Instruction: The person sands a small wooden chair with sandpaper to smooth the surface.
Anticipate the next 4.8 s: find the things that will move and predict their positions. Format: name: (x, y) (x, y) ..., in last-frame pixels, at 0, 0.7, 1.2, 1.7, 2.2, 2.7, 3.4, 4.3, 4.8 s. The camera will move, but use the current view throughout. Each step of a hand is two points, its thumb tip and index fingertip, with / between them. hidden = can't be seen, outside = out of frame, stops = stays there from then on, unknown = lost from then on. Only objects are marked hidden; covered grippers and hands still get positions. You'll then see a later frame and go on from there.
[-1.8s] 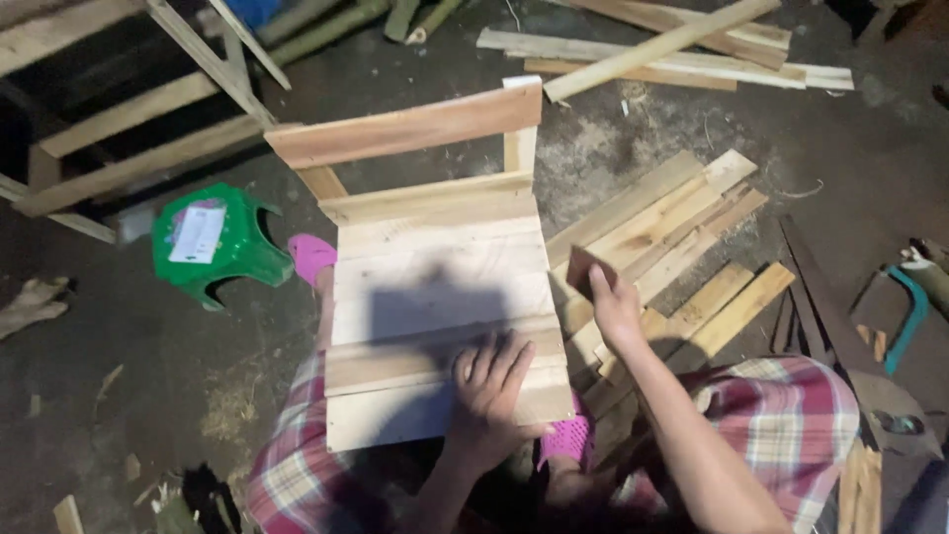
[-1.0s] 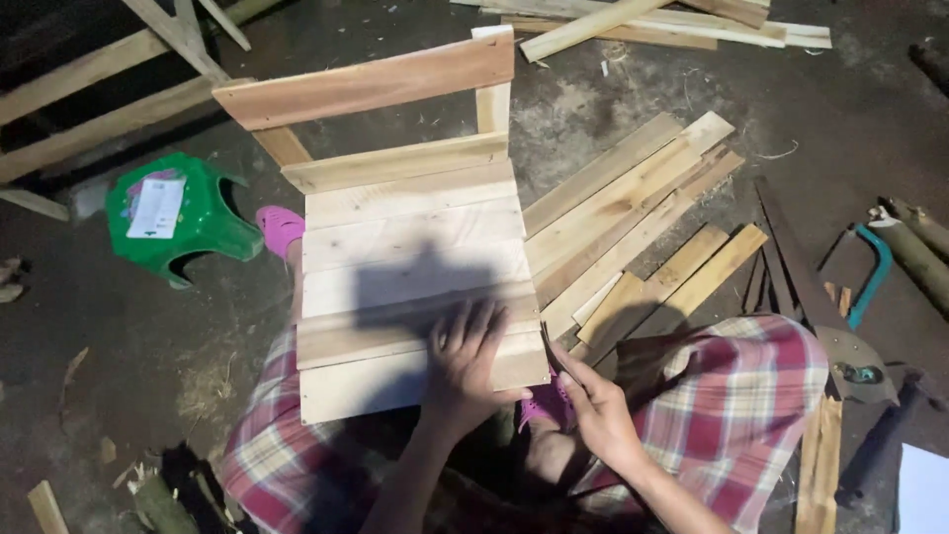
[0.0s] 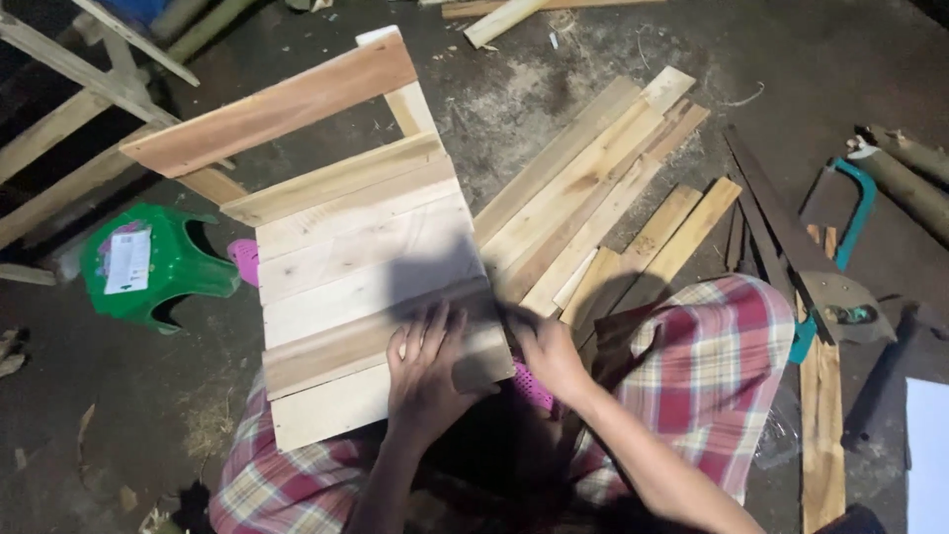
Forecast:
small wooden chair: (363, 252) (364, 253) (355, 258) (335, 263) (329, 264) (323, 274) (322, 277) (332, 266) (328, 271)
reddish-brown sandpaper piece: (509, 326) (514, 349) (493, 249) (459, 200) (457, 231) (458, 250) (453, 241) (461, 230) (459, 217)
left hand: (495, 393)/(460, 314) (494, 393)/(459, 314) (501, 391)/(456, 316) (478, 395)/(446, 321) (476, 408)/(445, 326) (473, 408)/(439, 329) (468, 417)/(437, 338) (479, 406)/(443, 331) (476, 413)/(442, 333)
right hand: (516, 326)/(503, 310) (521, 346)/(508, 324) (508, 245)/(498, 241) (467, 179)/(467, 184) (458, 216)/(463, 217) (455, 241)/(460, 234) (449, 230)/(459, 227) (459, 223)/(469, 223) (456, 211)/(468, 211)

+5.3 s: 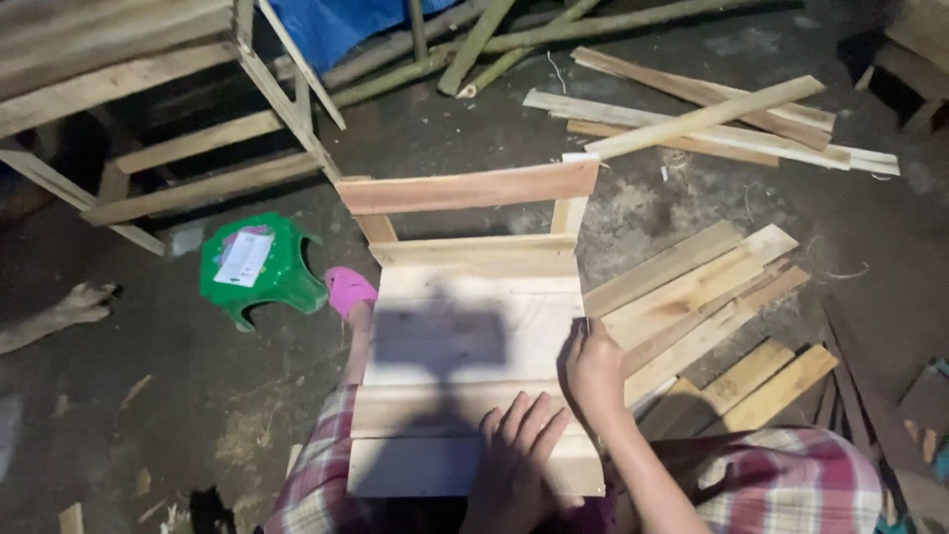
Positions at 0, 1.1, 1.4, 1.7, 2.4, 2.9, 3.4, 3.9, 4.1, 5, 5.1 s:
reddish-brown sandpaper piece: (581, 331) (578, 335) (584, 308) (588, 304) (583, 326) (589, 308) (597, 390) (586, 321) (603, 406) (601, 401) (603, 391)
left hand: (588, 493)/(565, 414) (582, 493)/(562, 420) (584, 503)/(565, 420) (583, 514)/(567, 422) (586, 500)/(563, 416) (594, 502)/(572, 414) (594, 493)/(571, 415) (591, 497)/(570, 415) (597, 487)/(572, 407) (597, 493)/(577, 408) (605, 496)/(579, 409)
right hand: (580, 329)/(583, 324) (580, 325)/(585, 323) (587, 306)/(588, 304) (590, 302)/(592, 306) (586, 318)/(590, 328) (596, 305)/(599, 308) (612, 371)/(614, 364) (595, 312)/(592, 311) (610, 391)/(611, 379) (608, 405)/(610, 378) (608, 403)/(608, 382)

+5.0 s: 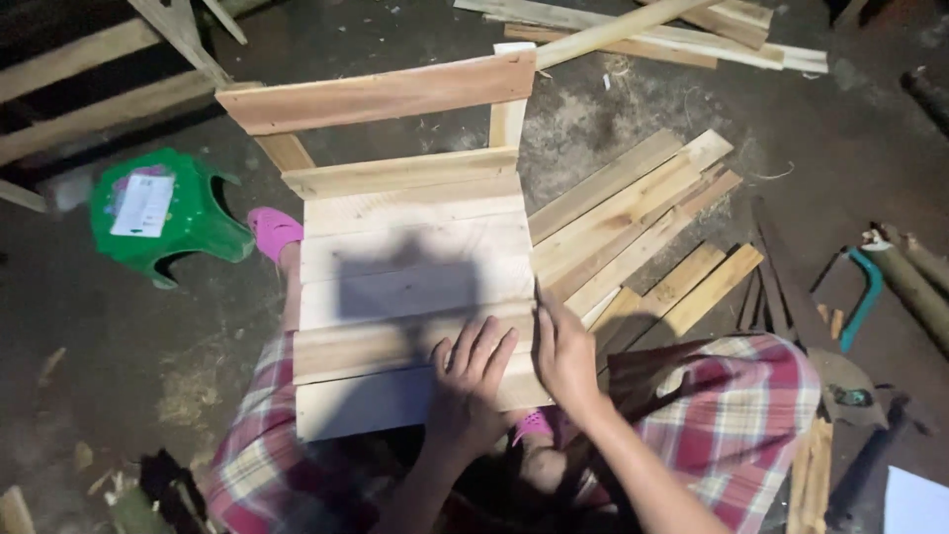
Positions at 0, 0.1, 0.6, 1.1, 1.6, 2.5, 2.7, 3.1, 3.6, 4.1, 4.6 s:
small wooden chair: (414, 245) (415, 238) (411, 247) (413, 244) (422, 246) (410, 258) (412, 265) (394, 250) (396, 239) (405, 228) (399, 235)
reddish-brown sandpaper piece: (537, 319) (538, 309) (546, 361) (584, 398) (581, 452) (324, 444) (252, 436) (257, 284) hidden hidden hidden
left hand: (536, 406)/(512, 328) (542, 408)/(514, 329) (538, 400)/(510, 332) (536, 398)/(510, 328) (533, 405)/(513, 334) (318, 469)/(315, 468) (239, 444)/(211, 407) (229, 263)/(222, 242) (275, 220)/(295, 227) (278, 191)/(291, 199) (283, 222)/(290, 227)
right hand: (543, 322)/(545, 295) (543, 320)/(543, 299) (551, 358)/(551, 333) (599, 401)/(590, 373) (611, 457)/(594, 432) (546, 380)/(557, 364) (526, 337)/(557, 306) (479, 322)/(527, 291) (480, 318)/(520, 289) (482, 321)/(521, 296) (480, 324)/(513, 295)

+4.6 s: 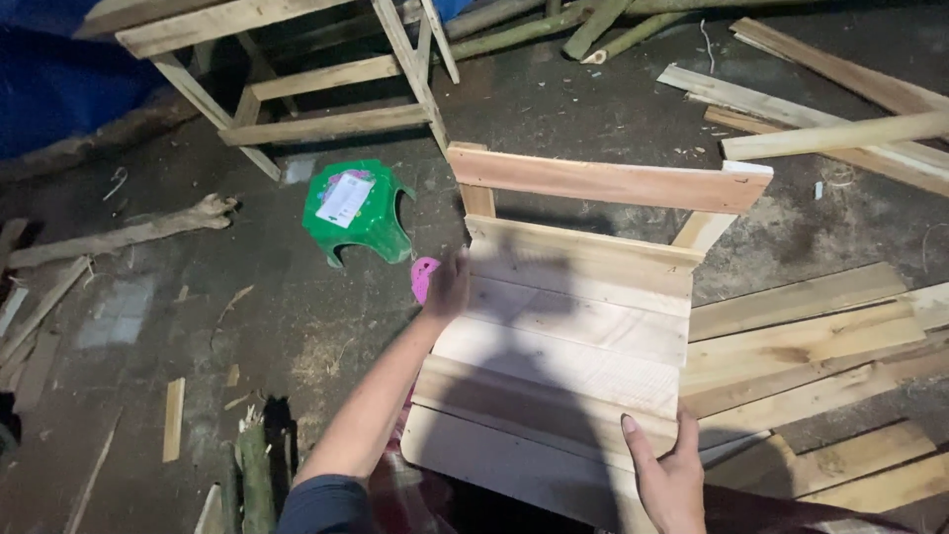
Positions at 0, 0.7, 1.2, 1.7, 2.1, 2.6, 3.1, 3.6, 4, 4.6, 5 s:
reddish-brown sandpaper piece: hidden (437, 319) (425, 358) (441, 319) (438, 335) (435, 345) (409, 386) (405, 381) hidden hidden hidden
left hand: (462, 264)/(464, 267) (436, 330)/(439, 316) (419, 377)/(423, 360) (446, 320)/(446, 305) (434, 339)/(433, 312) (430, 358)/(437, 352) (404, 404)/(409, 390) (397, 391)/(394, 372) (426, 369)/(427, 378) (467, 243)/(474, 236) (442, 336)/(447, 313)

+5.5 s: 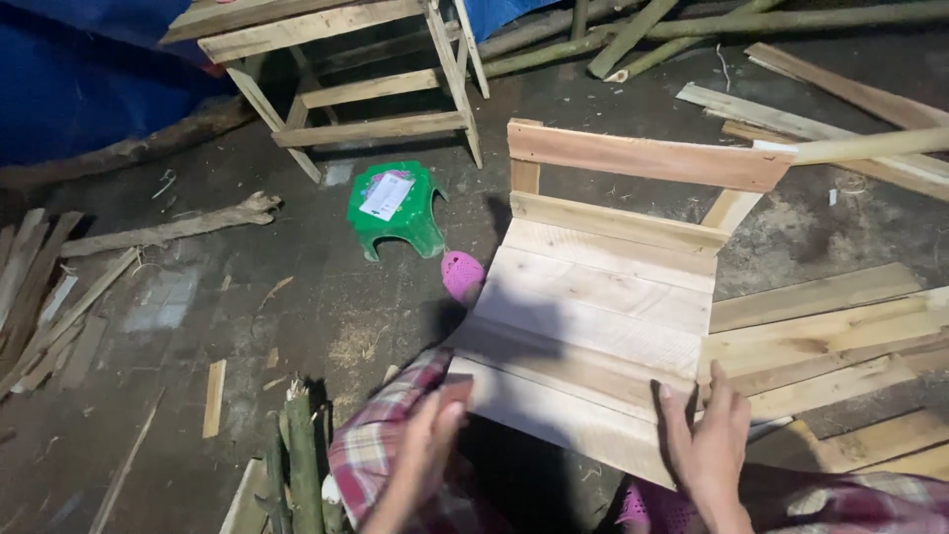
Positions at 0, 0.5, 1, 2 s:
reddish-brown sandpaper piece: (454, 390) (597, 440) (630, 369) (625, 313)
left hand: (456, 406)/(462, 391) (586, 427)/(601, 418) (504, 321)/(472, 291) (506, 324)/(479, 300)
right hand: (660, 395)/(709, 369) (628, 447)/(617, 429) (652, 386)/(654, 364) (626, 324)/(613, 320)

